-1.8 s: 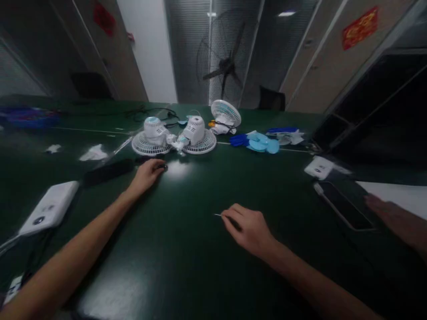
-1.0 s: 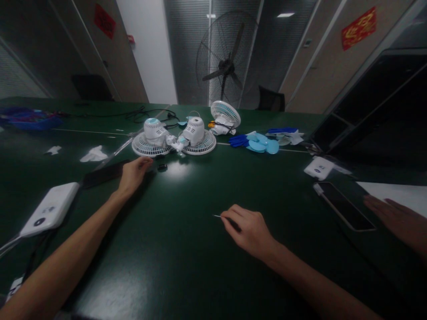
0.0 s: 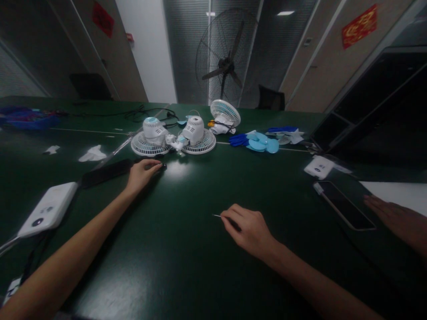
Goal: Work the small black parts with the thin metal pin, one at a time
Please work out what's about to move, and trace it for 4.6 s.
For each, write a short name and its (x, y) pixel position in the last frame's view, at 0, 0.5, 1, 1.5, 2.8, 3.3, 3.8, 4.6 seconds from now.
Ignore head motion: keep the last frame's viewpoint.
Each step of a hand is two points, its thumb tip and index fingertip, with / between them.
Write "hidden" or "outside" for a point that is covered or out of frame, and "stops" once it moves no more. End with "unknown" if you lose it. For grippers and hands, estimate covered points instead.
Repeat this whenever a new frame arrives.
small black oval part: (163, 167) (163, 167) (164, 167) (173, 172) (208, 216) (209, 216) (200, 202) (166, 168)
left hand: (161, 166)/(160, 164) (163, 166)/(162, 164) (163, 166)/(162, 163) (174, 173)/(175, 171) (210, 221)/(216, 210) (208, 225)/(218, 209) (196, 202)/(202, 200) (156, 175)/(154, 172)

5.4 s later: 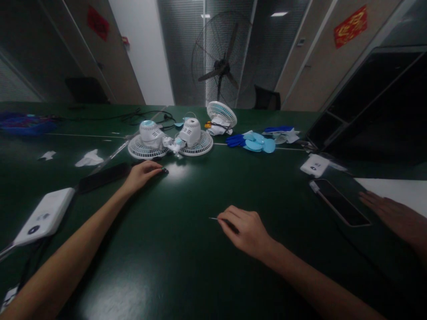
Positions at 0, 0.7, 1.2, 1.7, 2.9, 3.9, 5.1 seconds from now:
small black oval part: (165, 171) (166, 171) (207, 217) (207, 217) (207, 216) (176, 178) (168, 171)
left hand: (162, 171)/(162, 169) (164, 172)/(164, 168) (206, 221)/(209, 217) (207, 223)/(209, 218) (208, 224)/(217, 205) (173, 179)/(177, 176) (164, 172)/(164, 166)

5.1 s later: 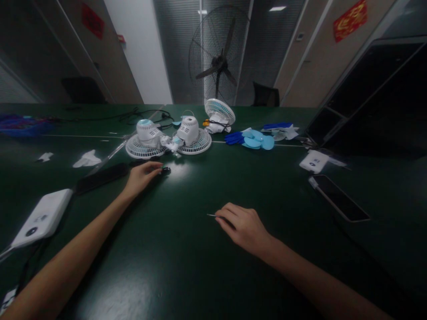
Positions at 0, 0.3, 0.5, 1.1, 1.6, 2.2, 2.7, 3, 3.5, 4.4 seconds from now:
small black oval part: (166, 170) (166, 170) (167, 169) (170, 171) (169, 172) (171, 172) (171, 171) (171, 172) (191, 187) (208, 214)
left hand: (162, 171)/(162, 166) (163, 170)/(163, 166) (164, 171)/(164, 167) (167, 176)/(172, 169) (167, 174)/(171, 169) (169, 175)/(172, 168) (170, 174)/(174, 171) (176, 178)/(177, 172) (186, 191)/(196, 188) (205, 220)/(213, 208)

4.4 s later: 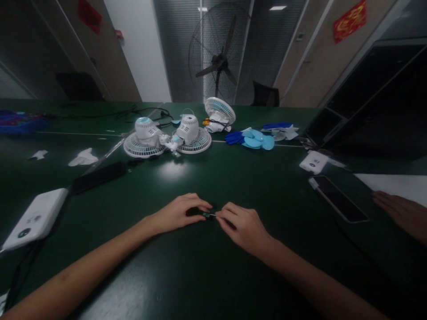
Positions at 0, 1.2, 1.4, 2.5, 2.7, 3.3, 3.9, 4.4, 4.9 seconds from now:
small black oval part: (208, 215) (208, 216) (207, 216) (207, 219) (208, 220) (189, 188) (163, 170) stops
left hand: (205, 221)/(213, 208) (205, 221)/(214, 209) (205, 221)/(213, 210) (209, 229)/(218, 214) (209, 229)/(218, 214) (182, 191)/(191, 181) (156, 173)/(160, 163) (155, 176)/(155, 174) (156, 176)/(159, 173)

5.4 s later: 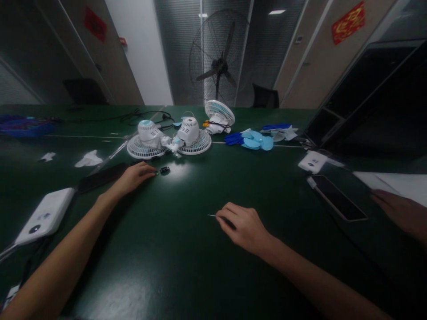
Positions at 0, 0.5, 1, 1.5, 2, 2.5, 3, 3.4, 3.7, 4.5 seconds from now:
small black oval part: (164, 171) (164, 171) (165, 170) (166, 171) (167, 171) (182, 181) (209, 219) (207, 218) (207, 218) (203, 213)
left hand: (155, 175)/(157, 172) (160, 170)/(158, 168) (166, 169)/(163, 168) (166, 170)/(164, 167) (167, 174)/(167, 172) (181, 184)/(183, 184) (206, 225)/(208, 223) (206, 224)/(208, 220) (206, 224)/(207, 219) (202, 219)/(202, 215)

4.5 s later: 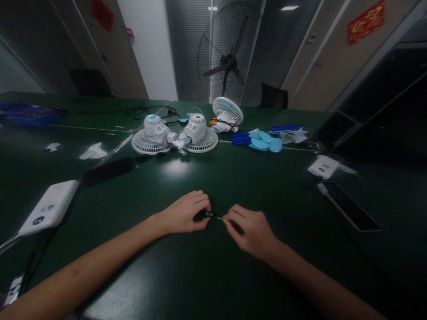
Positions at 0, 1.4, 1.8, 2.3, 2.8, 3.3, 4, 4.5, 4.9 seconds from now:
small black oval part: (209, 214) (210, 215) (212, 220) (213, 220) (213, 220) (191, 180) (183, 178) stops
tiny green circuit board: (209, 214) (211, 216) (213, 223) (213, 223) (218, 241) (218, 241) (217, 238) hidden hidden
left hand: (208, 220)/(208, 216) (211, 226)/(210, 219) (215, 232)/(212, 224) (214, 229)/(212, 224) (214, 229)/(213, 224) (190, 183)/(192, 181) (215, 240)/(217, 239) (188, 180)/(188, 179) (182, 172)/(186, 168)
right hand: (228, 222)/(225, 223) (228, 221)/(223, 221) (225, 223)/(222, 224) (224, 226)/(221, 226) (224, 228)/(220, 228) (225, 228)/(220, 227) (228, 226)/(225, 224) (230, 227)/(222, 221) (229, 231)/(222, 226)

